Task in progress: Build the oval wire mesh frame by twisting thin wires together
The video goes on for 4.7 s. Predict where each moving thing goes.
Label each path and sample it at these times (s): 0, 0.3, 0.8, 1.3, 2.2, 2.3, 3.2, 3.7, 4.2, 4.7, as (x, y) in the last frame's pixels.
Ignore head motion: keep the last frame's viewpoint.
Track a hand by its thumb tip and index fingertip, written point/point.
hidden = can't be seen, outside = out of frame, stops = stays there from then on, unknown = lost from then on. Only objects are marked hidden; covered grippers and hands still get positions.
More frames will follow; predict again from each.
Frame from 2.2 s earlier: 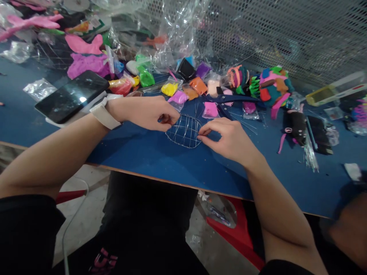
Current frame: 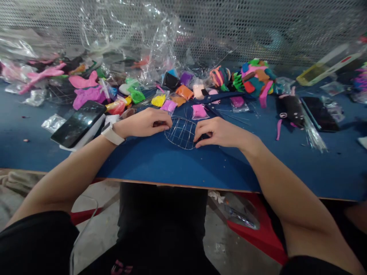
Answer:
oval wire mesh frame: (181, 133) (183, 133) (183, 131) (180, 127) (190, 97) (189, 99) (178, 109) stops
left hand: (169, 128)/(169, 130) (170, 128)/(170, 131) (170, 127)/(172, 131) (167, 118)/(170, 120) (189, 133)/(184, 125) (191, 132)/(187, 116) (157, 99)/(168, 94) (159, 98)/(162, 99) (160, 100)/(163, 105) (161, 100)/(163, 102)
right hand: (192, 146)/(195, 146) (195, 146)/(198, 147) (195, 144)/(199, 145) (191, 140)/(195, 142) (194, 123)/(197, 123) (193, 123)/(195, 123) (190, 127)/(194, 131) stops

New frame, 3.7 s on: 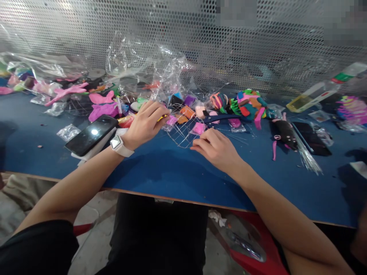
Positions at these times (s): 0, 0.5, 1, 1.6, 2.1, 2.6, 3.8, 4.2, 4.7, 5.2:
oval wire mesh frame: (182, 127) (182, 128) (182, 128) (187, 122) (187, 117) (192, 116) (185, 116) (186, 116) (185, 113) (186, 113)
left hand: (167, 117)/(169, 117) (168, 119)/(170, 123) (168, 119)/(170, 120) (186, 147)/(182, 152) (192, 136)/(186, 137) (186, 137)/(181, 129) (193, 138)/(191, 142) (194, 142)/(190, 145) (188, 135)/(186, 139) (187, 137)/(187, 140)
right hand: (193, 144)/(195, 147) (191, 145)/(194, 148) (191, 145)/(194, 146) (192, 142)/(194, 143) (193, 139)/(195, 141) (196, 137)/(198, 138) (193, 141)/(194, 145) (192, 141)/(194, 144) (192, 136)/(191, 136) (191, 137)/(190, 140)

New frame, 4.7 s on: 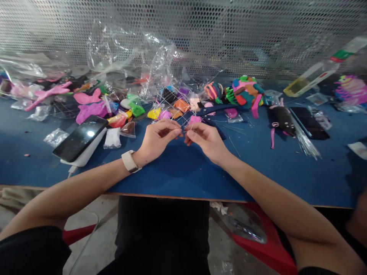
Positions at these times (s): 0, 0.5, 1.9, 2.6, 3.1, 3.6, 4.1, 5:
right hand: (186, 131)/(186, 131) (185, 132)/(185, 136) (184, 137)/(183, 134) (184, 134)/(181, 137) (184, 134)/(181, 136) (184, 133)/(182, 138) (187, 131)/(184, 138) (187, 129)/(184, 134)

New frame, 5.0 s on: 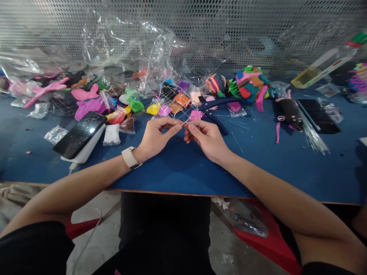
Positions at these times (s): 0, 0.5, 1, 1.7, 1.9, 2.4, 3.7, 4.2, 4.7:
right hand: (187, 124)/(184, 129) (190, 121)/(184, 132) (187, 123)/(183, 132) (190, 121)/(186, 132) (187, 122)/(186, 134) (184, 123)/(188, 138) (184, 130)/(181, 129) stops

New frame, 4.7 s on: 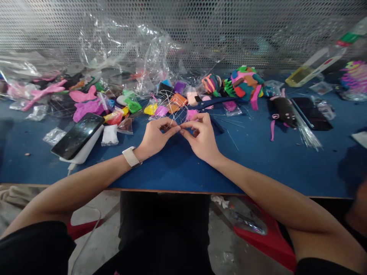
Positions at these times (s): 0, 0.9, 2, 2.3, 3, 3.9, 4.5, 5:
oval wire mesh frame: (171, 108) (172, 110) (172, 105) (172, 105) (171, 100) (173, 102) (178, 102) (191, 106)
left hand: (180, 127)/(177, 130) (179, 129)/(180, 130) (179, 127)/(178, 130) (180, 126)/(177, 129) (177, 122)/(174, 125) (180, 128)/(178, 132) (179, 130)/(178, 132) (178, 139)/(184, 139)
right hand: (180, 129)/(178, 128) (182, 129)/(179, 130) (181, 129)/(180, 128) (182, 128)/(179, 129) (178, 131)/(183, 122) (175, 137)/(180, 131) (181, 124)/(180, 136) (179, 130)/(182, 137)

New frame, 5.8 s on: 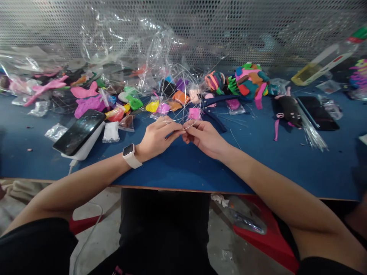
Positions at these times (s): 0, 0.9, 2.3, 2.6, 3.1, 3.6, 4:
oval wire mesh frame: (183, 101) (173, 99) stops

